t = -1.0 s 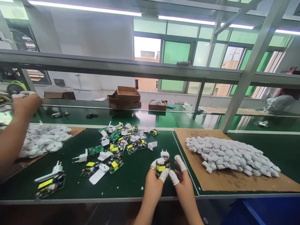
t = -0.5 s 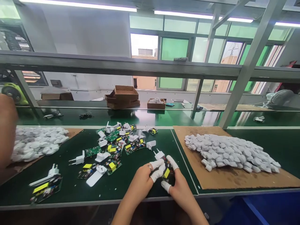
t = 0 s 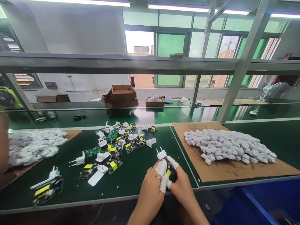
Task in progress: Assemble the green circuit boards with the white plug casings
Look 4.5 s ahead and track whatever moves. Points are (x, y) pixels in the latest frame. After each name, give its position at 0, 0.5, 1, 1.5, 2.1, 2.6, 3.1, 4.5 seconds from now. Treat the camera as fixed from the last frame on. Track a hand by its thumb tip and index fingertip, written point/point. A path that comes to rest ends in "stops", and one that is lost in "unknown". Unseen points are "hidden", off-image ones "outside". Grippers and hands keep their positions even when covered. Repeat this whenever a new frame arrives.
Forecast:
green circuit board with white plug and yellow transformer: (167, 169) (166, 169) (164, 174) (165, 171) (164, 171) (164, 172) (164, 173) (153, 117)
left hand: (162, 180)/(167, 163) (163, 170)/(168, 164) (155, 181)/(165, 183) (157, 176)/(164, 173) (157, 176)/(161, 171) (156, 181)/(164, 179) (155, 189)/(165, 184) (138, 169)/(144, 165)
right hand: (166, 176)/(165, 157) (162, 177)/(164, 158) (162, 183)/(161, 162) (162, 180)/(164, 162) (163, 180)/(162, 163) (162, 180)/(162, 163) (162, 181)/(162, 162) (152, 132)/(154, 130)

